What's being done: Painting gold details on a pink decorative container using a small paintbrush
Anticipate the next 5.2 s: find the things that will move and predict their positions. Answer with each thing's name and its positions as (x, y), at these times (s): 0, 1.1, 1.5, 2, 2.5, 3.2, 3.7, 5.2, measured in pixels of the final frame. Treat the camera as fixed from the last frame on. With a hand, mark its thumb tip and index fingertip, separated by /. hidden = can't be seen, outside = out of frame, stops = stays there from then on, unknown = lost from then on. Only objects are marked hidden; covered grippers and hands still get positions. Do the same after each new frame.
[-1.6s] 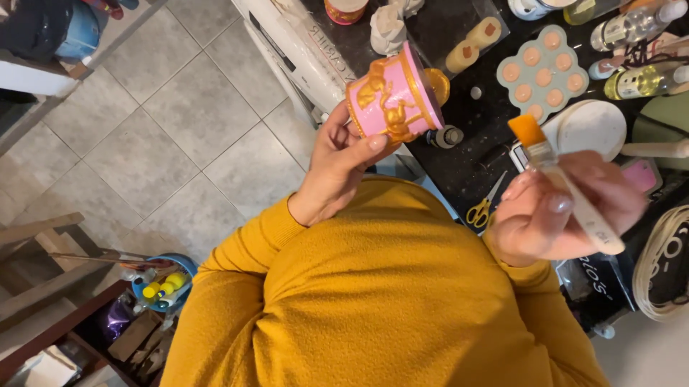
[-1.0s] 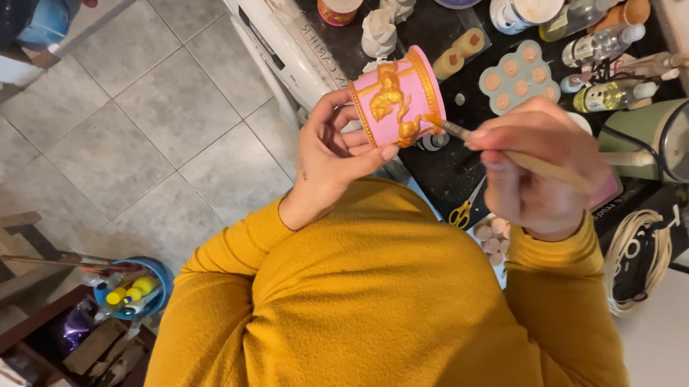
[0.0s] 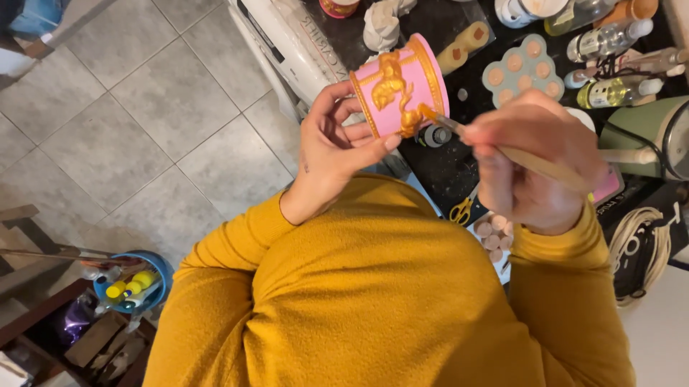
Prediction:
pink and gold carousel container: (399, 89) (401, 93) (401, 92) (400, 94) (395, 93) (405, 91) (408, 94) (412, 99)
flat wooden-handled paintbrush: (504, 148) (501, 166) (510, 182) (489, 190) (476, 185) (482, 207) (466, 209) (504, 213)
left hand: (394, 146)/(364, 90) (394, 145)/(374, 91) (394, 144)/(375, 93) (393, 144)/(375, 90) (401, 155)/(356, 82) (402, 162)/(353, 82) (400, 166)/(358, 86) (405, 173)/(359, 86)
right hand: (486, 144)/(474, 135) (492, 156)/(464, 173) (513, 178)/(488, 180) (472, 190)/(465, 171) (466, 183)/(458, 167) (470, 207)/(466, 194) (451, 213)/(449, 194) (504, 212)/(499, 202)

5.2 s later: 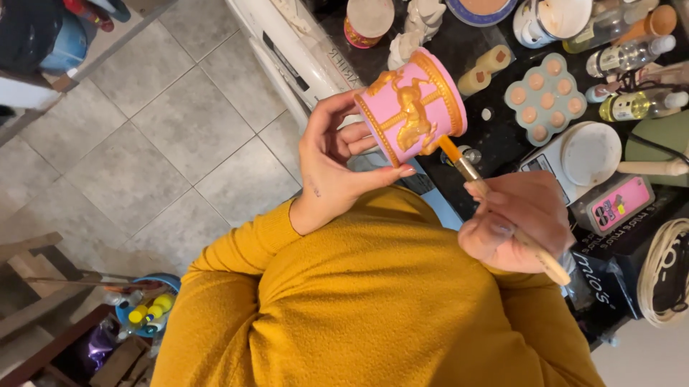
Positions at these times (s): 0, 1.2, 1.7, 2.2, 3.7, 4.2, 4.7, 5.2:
flat wooden-handled paintbrush: (502, 211) (484, 211) (474, 210) (527, 189) (497, 204) (536, 200) (532, 212) (485, 212)
right hand: (501, 209)/(497, 201) (482, 223)/(511, 216) (480, 216)/(472, 205) (502, 182)/(520, 184) (512, 199)/(499, 204) (536, 196)/(536, 185) (518, 212)/(519, 191) (464, 226)/(471, 198)

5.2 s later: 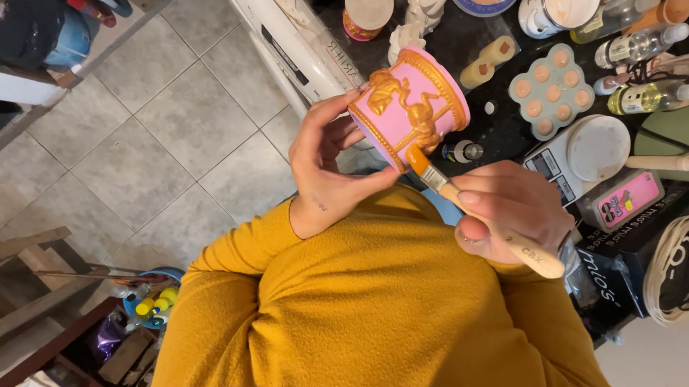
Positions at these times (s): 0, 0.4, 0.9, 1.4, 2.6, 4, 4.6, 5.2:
pink and gold carousel container: (410, 109) (411, 110) (411, 110) (411, 112) (407, 138) (417, 129) (417, 127) (414, 134)
flat wooden-handled paintbrush: (483, 213) (478, 229) (477, 211) (497, 218) (547, 250) (489, 244) (484, 254) (554, 228)
left hand: (404, 167)/(355, 98) (404, 173)/(356, 98) (402, 169)/(358, 99) (404, 173)/(358, 101) (362, 156)/(361, 154) (397, 165)/(362, 138) (401, 170)/(359, 132) (397, 169)/(360, 140)
right hand: (462, 227)/(470, 198) (467, 242)/(471, 221) (460, 225)/(463, 194) (491, 219)/(478, 201) (512, 232)/(531, 255) (492, 255)/(485, 238) (478, 252)/(470, 240) (570, 227)/(608, 244)

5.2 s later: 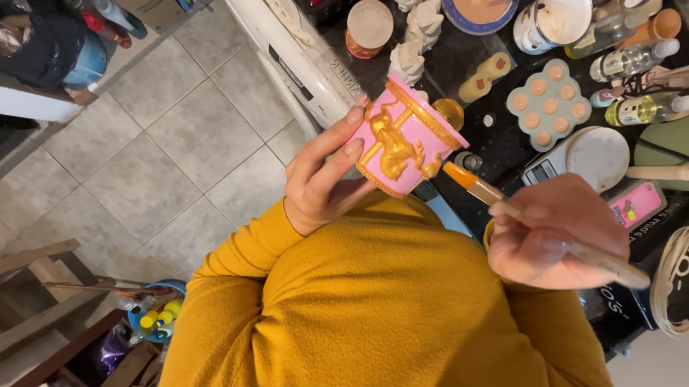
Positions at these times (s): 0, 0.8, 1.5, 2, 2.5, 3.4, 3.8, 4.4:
pink and gold carousel container: (408, 138) (413, 142) (413, 142) (414, 140) (415, 155) (411, 182) (414, 184) (416, 169)
flat wooden-handled paintbrush: (545, 226) (537, 221) (539, 239) (540, 227) (586, 190) (535, 158) (514, 167) (524, 235)
left hand: (393, 172)/(356, 143) (380, 172)/(362, 149) (385, 177)/(361, 148) (384, 178)/(364, 147) (396, 198)/(373, 128) (381, 213)/(377, 146) (383, 214)/(379, 148) (391, 202)/(375, 149)
right hand: (561, 225)/(595, 238) (543, 216)/(532, 211) (517, 236)/(512, 223) (514, 235)/(509, 210) (630, 228)/(613, 168) (490, 153)/(476, 162) (493, 168)/(474, 161) (530, 225)/(512, 222)

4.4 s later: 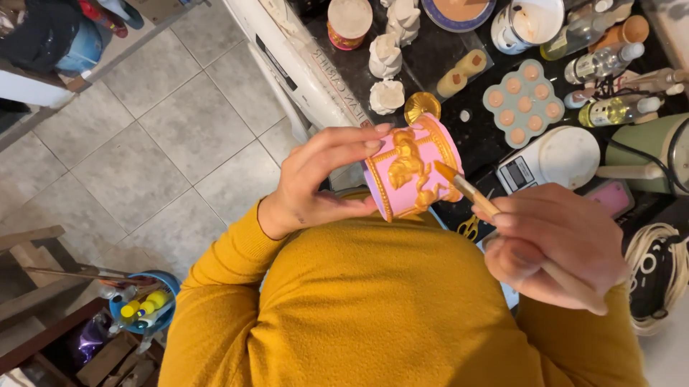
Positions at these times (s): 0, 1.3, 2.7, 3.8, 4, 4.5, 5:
pink and gold carousel container: (413, 169) (410, 163) (411, 150) (411, 148) (412, 147) (411, 145) (405, 145)
flat wooden-handled paintbrush: (519, 236) (484, 260) (475, 255) (488, 258) (471, 245) (478, 254) (468, 251)
left hand: (387, 201)/(373, 147) (391, 200)/(367, 140) (373, 167)/(376, 157) (374, 166)/(389, 163) (375, 166)/(383, 153) (386, 189)/(365, 133) (390, 192)/(357, 125)
right hand: (525, 227)/(506, 224) (487, 273)/(481, 260) (473, 288)/(471, 257) (473, 268)/(474, 249) (465, 266)/(466, 240) (468, 272)/(468, 248) (465, 259)/(464, 250)

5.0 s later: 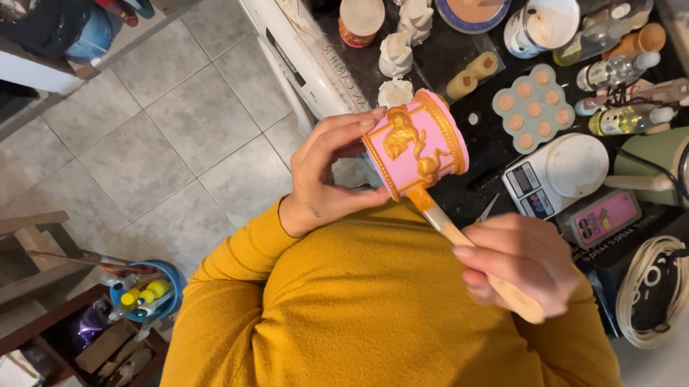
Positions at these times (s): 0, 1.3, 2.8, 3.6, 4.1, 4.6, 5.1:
pink and gold carousel container: (416, 145) (400, 124) (404, 116) (395, 116) (419, 104) (448, 113) (443, 82)
flat wooden-handled paintbrush: (474, 255) (471, 207) (458, 214) (560, 172) (481, 84) (457, 38) (500, 121)
left hand: (398, 192)/(368, 124) (396, 188)/(353, 110) (395, 173)/(368, 113) (364, 166)/(377, 108) (391, 169)/(392, 94) (427, 183)/(415, 91) (421, 176)/(426, 105)
right hand: (470, 262)/(469, 253) (463, 222)/(465, 205) (454, 231)/(453, 209) (550, 195)/(550, 181) (443, 177)/(482, 79) (472, 154)/(489, 63) (469, 121)/(470, 75)

